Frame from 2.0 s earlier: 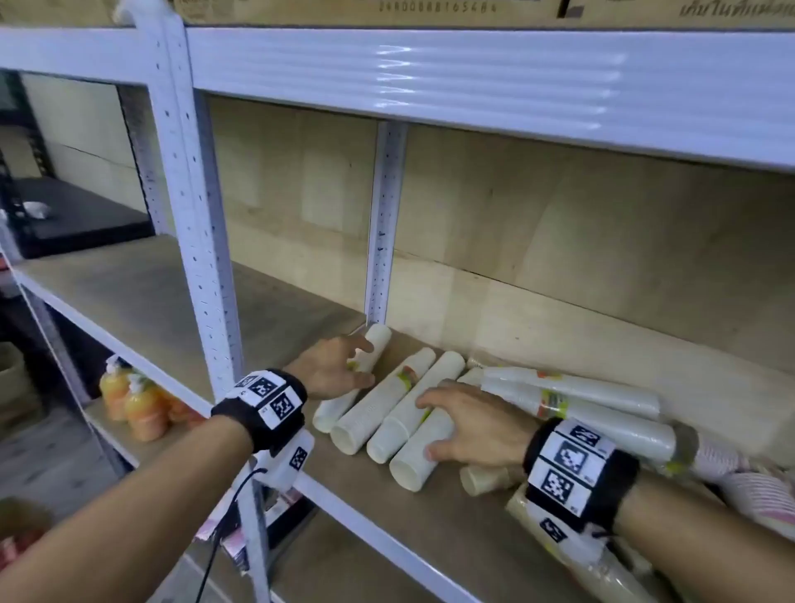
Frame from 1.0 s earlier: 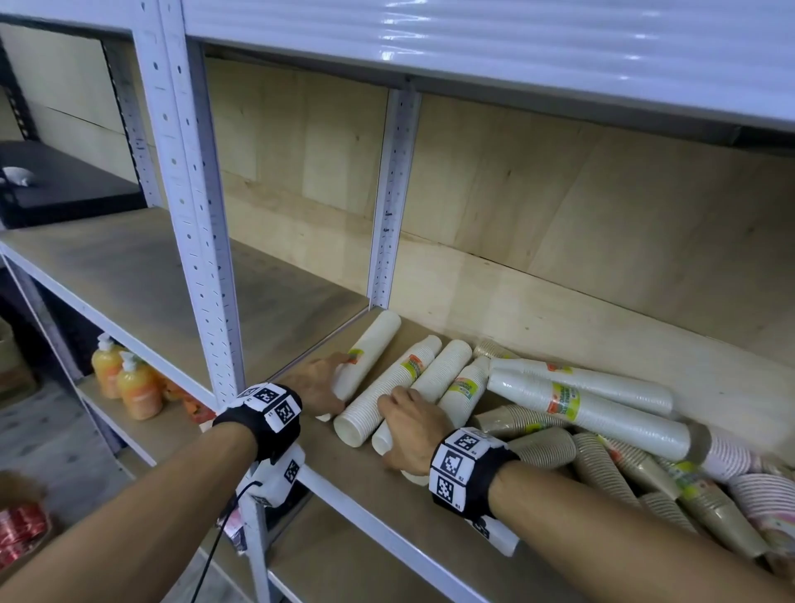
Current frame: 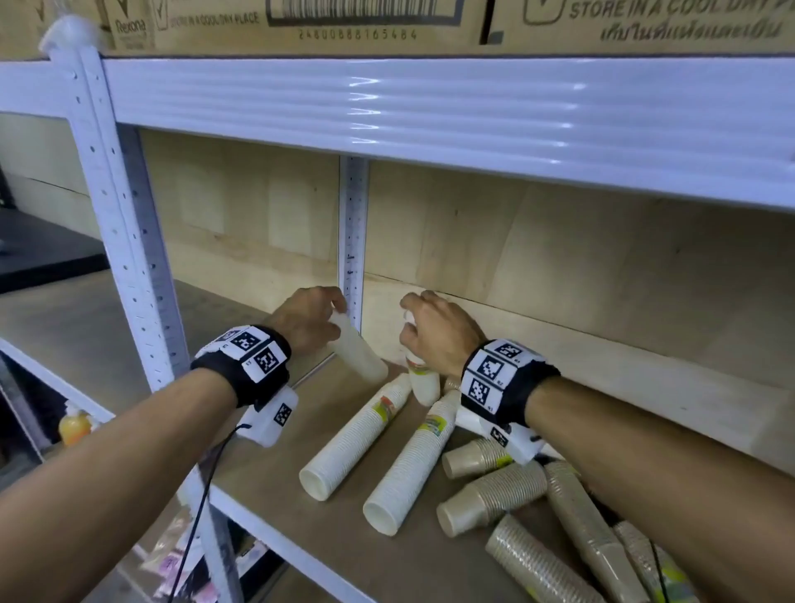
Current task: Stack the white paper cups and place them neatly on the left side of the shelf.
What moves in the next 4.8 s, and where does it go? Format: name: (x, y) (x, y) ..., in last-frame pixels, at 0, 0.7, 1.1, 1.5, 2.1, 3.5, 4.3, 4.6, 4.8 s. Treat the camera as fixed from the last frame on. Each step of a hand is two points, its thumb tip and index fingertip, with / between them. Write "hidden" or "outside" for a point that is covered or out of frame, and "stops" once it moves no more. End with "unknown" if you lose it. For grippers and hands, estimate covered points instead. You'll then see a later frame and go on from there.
stack of white paper cups: (354, 348) (331, 314) (323, 314) (324, 311) (319, 311) (318, 312) (317, 310) (319, 329) (319, 329)
stack of white paper cups: (420, 364) (380, 314) (362, 330) stops
left hand: (330, 328)/(342, 312) (344, 268)/(352, 251) (341, 271)/(348, 252) (343, 271)/(349, 255) (346, 266)/(346, 257) (339, 271)/(351, 260) (346, 263)/(345, 246) (364, 254)/(366, 240) (382, 304)/(384, 294)
right hand: (410, 323)/(405, 307) (385, 245)/(389, 246) (365, 268)/(373, 274) (366, 272)/(366, 272) (371, 268)/(369, 268) (373, 273)/(362, 267) (372, 276)/(360, 259) (388, 289)/(384, 266) (400, 357)/(400, 326)

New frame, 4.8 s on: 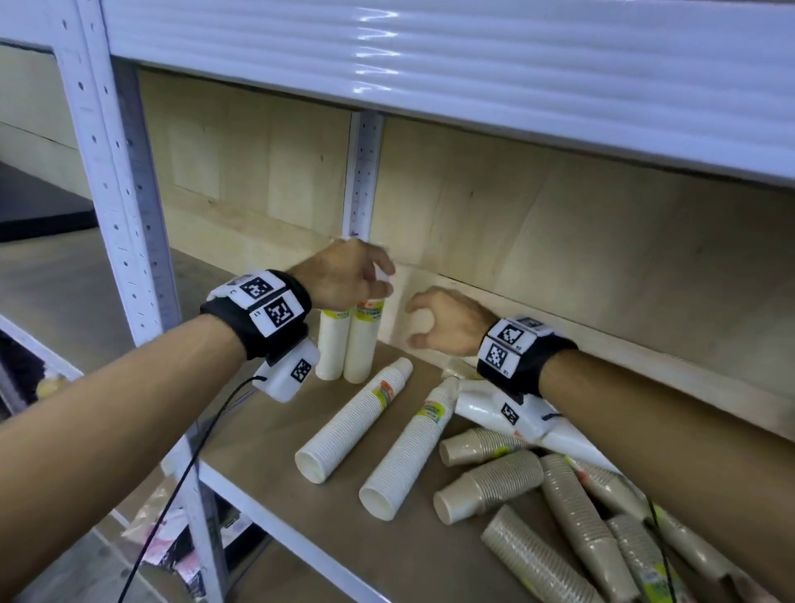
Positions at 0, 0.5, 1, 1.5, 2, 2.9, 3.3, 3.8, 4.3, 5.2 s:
stack of white paper cups: (353, 421) (358, 421) (348, 413) (330, 404) (353, 406) (340, 361) (362, 357) stops
stack of white paper cups: (409, 450) (408, 455) (388, 450) (352, 445) (356, 452) (392, 377) (404, 364) (404, 367) (407, 365) (404, 360)
left hand: (392, 286)/(394, 275) (375, 431)/(369, 383) (340, 448)/(346, 393) (303, 416)/(322, 377) (359, 413)/(364, 378) (364, 357)/(359, 315) (379, 358)/(370, 311) (384, 308)/(380, 288) (377, 310)/(378, 286) (374, 304)/(380, 282)
right hand: (407, 342)/(407, 310) (428, 480)/(406, 417) (396, 476)/(390, 450) (350, 470)/(350, 443) (408, 448)/(405, 428) (408, 341)/(404, 311) (402, 313)/(401, 287) (395, 295)/(406, 284) (398, 302)/(412, 283) (401, 298)/(400, 273)

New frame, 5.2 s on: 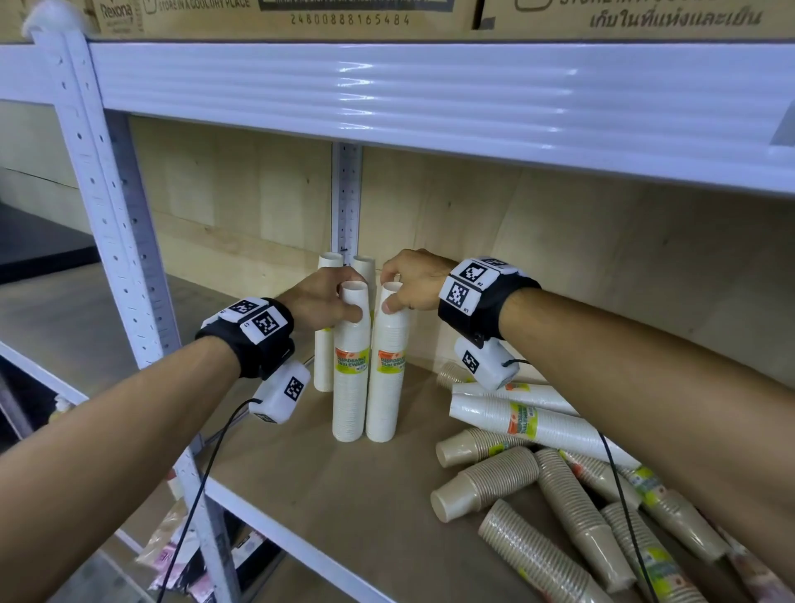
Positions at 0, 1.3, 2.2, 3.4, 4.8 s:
stack of white paper cups: (350, 363) (316, 338) (317, 366) stops
stack of white paper cups: (388, 363) (347, 335) (356, 389) stops
stack of white paper cups: (528, 397) (528, 397) hidden (534, 387) (421, 343)
stack of white paper cups: (537, 425) (537, 425) (535, 420) (536, 418) (455, 340)
left hand: (360, 313)/(365, 292) (330, 264)/(330, 241) (461, 350)/(461, 333) (465, 390)/(474, 376) (426, 275)/(437, 257)
right hand: (384, 306)/(384, 283) (357, 278)/(359, 250) (487, 402)/(493, 368) (510, 433)/(504, 392) (433, 320)/(461, 298)

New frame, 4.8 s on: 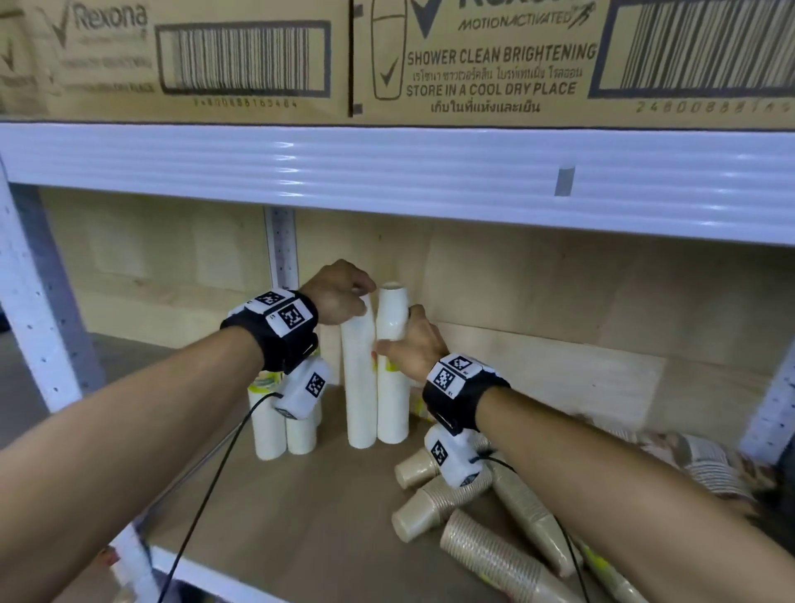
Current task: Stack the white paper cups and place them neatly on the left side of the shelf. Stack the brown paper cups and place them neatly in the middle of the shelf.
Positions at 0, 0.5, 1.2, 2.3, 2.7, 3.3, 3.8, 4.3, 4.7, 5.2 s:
stack of white paper cups: (359, 370) (347, 386) (348, 383) (353, 381) (345, 383) (263, 402) (234, 409) (247, 401) stops
stack of white paper cups: (393, 363) (379, 381) (380, 382) (383, 381) (382, 382) (305, 400) (275, 404) (286, 388) stops
left hand: (361, 305)/(371, 288) (351, 328)/(367, 311) (362, 314)/(363, 303) (364, 319)/(364, 309) (347, 324)/(359, 310) (269, 331)/(283, 321) (240, 342)/(255, 329) (288, 295)/(296, 283) (389, 326)/(395, 313) (406, 449)/(416, 427)
right hand: (373, 347)/(398, 322) (363, 370)/(389, 345) (380, 312)/(370, 310) (380, 312)/(373, 318) (373, 329)/(370, 309) (296, 335)/(298, 322) (263, 341)/(269, 325) (304, 330)/(308, 305) (382, 381)/(387, 361) (416, 519)/(409, 479)

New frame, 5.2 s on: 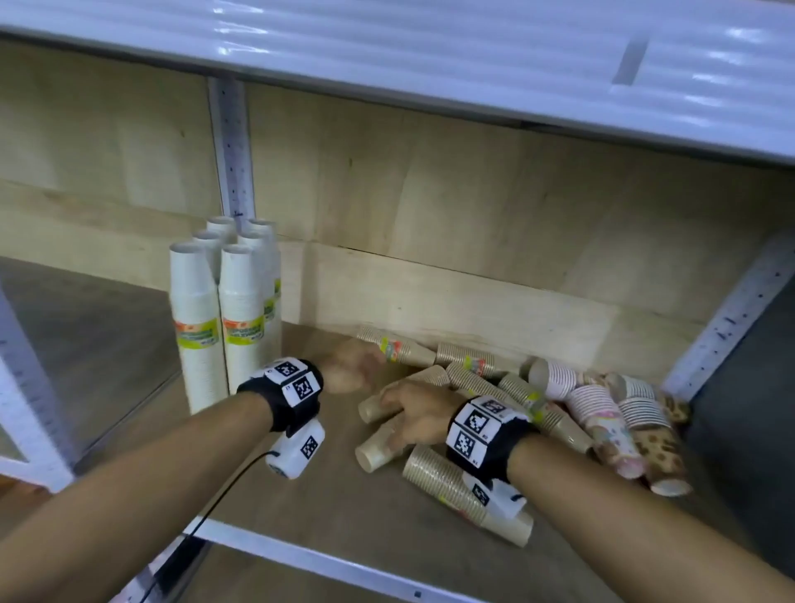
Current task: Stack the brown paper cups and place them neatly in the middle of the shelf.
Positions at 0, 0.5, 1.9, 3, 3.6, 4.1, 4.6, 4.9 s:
stack of brown paper cups: (402, 393) (407, 386) (372, 371) (376, 372) (377, 376) (378, 378) (379, 378) (371, 373)
stack of brown paper cups: (395, 438) (396, 432) (410, 367) (414, 369) (418, 378) stops
left hand: (372, 387)/(382, 366) (374, 420)/(385, 389) (382, 337)/(390, 325) (390, 339)/(391, 326) (388, 343)/(391, 329) (387, 345)/(390, 331) (386, 345)/(388, 330) (376, 336)/(379, 323)
right hand: (382, 451)/(375, 414) (386, 463)/(380, 425) (402, 357)/(412, 332) (411, 339)/(400, 322) (404, 337)/(405, 327) (406, 335)/(409, 327) (411, 342)/(406, 333) (400, 335)/(403, 323)

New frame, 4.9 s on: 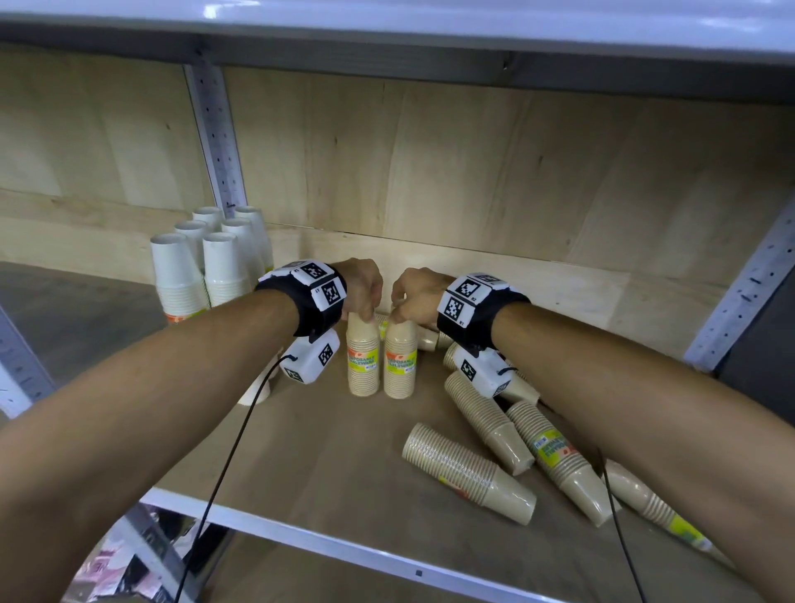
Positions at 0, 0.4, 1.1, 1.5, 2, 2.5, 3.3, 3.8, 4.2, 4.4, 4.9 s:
stack of brown paper cups: (363, 356) (318, 324) (309, 324) (306, 299) stops
stack of brown paper cups: (400, 358) (353, 312) (330, 307) (339, 284) stops
stack of brown paper cups: (420, 336) (420, 336) (420, 336) (420, 336) (403, 325) (406, 325) (406, 320) (410, 309) (399, 328) (401, 336) (400, 341)
stack of brown paper cups: (488, 423) (488, 423) (488, 423) (488, 423) (488, 423) (483, 407) (472, 389) (464, 371) (450, 361) (447, 357) (440, 355)
left hand: (369, 318)/(373, 305) (324, 289)/(326, 283) (313, 279)/(313, 271) (373, 266)/(377, 252) (417, 329)/(422, 307) (415, 351)/(429, 330) (413, 341)/(432, 321) (419, 331)/(429, 303) (419, 330)/(415, 306) (419, 339)/(415, 316) (420, 325)/(419, 302)
right hand: (393, 316)/(397, 304) (352, 290)/(360, 282) (334, 285)/(342, 279) (393, 302)/(397, 281) (463, 382)/(473, 357) (474, 414)/(475, 383) (453, 402)/(453, 372) (456, 374)/(451, 349) (450, 357)/(453, 347) (440, 351)/(447, 337) (428, 335)/(435, 321)

